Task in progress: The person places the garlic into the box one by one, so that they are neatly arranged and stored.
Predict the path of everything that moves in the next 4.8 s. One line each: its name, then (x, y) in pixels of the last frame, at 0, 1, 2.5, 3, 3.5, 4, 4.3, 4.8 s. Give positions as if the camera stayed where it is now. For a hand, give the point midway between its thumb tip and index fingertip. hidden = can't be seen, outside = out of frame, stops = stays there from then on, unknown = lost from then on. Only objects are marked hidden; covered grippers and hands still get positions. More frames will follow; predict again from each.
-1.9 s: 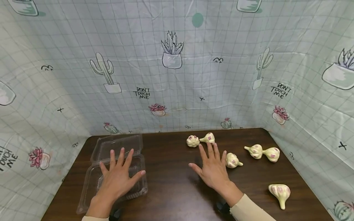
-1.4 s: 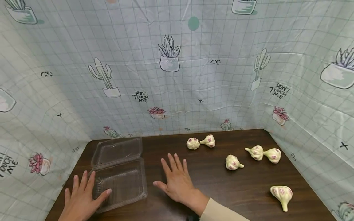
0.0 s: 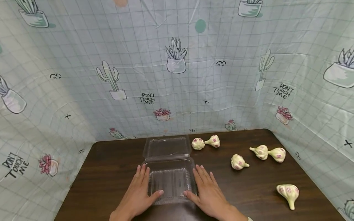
white garlic bulb with purple streaks: (289, 193) (289, 193) (289, 193) (289, 193) (289, 193) (289, 193) (285, 190) (280, 188)

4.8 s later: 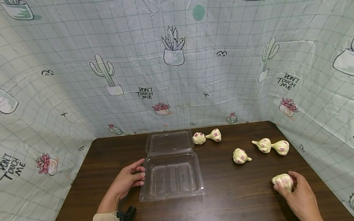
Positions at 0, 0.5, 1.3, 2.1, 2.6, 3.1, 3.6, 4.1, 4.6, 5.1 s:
white garlic bulb with purple streaks: (283, 183) (268, 176) (248, 170) (232, 167) (217, 162) (200, 158) (175, 159) (164, 168) (162, 171) (162, 171)
right hand: (281, 175) (266, 171) (245, 164) (230, 161) (218, 158) (200, 154) (176, 156) (164, 163) (162, 166) (163, 168)

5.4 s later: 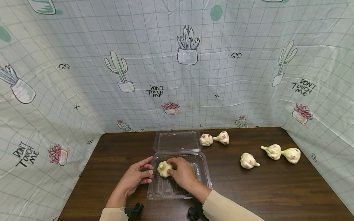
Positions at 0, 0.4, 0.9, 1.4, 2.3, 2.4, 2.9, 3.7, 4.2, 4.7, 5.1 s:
right hand: (169, 166) (170, 165) (170, 163) (174, 157) (239, 146) (244, 147) (248, 156) (246, 159) (244, 158) (241, 156) (239, 154)

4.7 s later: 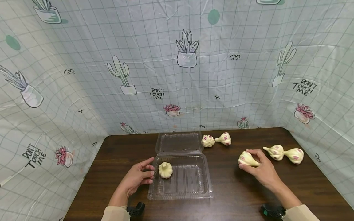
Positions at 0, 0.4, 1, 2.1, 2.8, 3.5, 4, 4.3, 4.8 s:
white garlic bulb with purple streaks: (247, 160) (244, 158) (238, 156) (213, 158) (191, 163) (176, 176) (170, 183) stops
right hand: (243, 157) (240, 155) (236, 154) (214, 154) (191, 160) (175, 172) (170, 179) (168, 182) (168, 183)

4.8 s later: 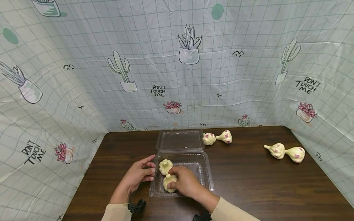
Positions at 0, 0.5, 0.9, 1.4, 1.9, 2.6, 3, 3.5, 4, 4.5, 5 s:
white garlic bulb with purple streaks: (209, 139) (209, 139) (209, 139) (209, 139) (209, 139) (209, 139) (209, 139) (208, 140) (211, 140) (215, 139) (218, 140)
right hand: (169, 181) (170, 182) (169, 182) (172, 171) (195, 148) (209, 135) (209, 136) (207, 137) (210, 138) (216, 138) (219, 137)

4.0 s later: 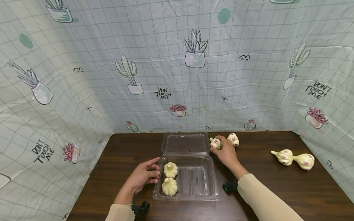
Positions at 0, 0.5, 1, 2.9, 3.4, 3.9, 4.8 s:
white garlic bulb with purple streaks: (216, 144) (220, 142) (223, 143) (220, 150) (216, 150) (210, 151) (190, 158)
right hand: (214, 142) (221, 142) (224, 141) (219, 146) (216, 147) (212, 147) (192, 155)

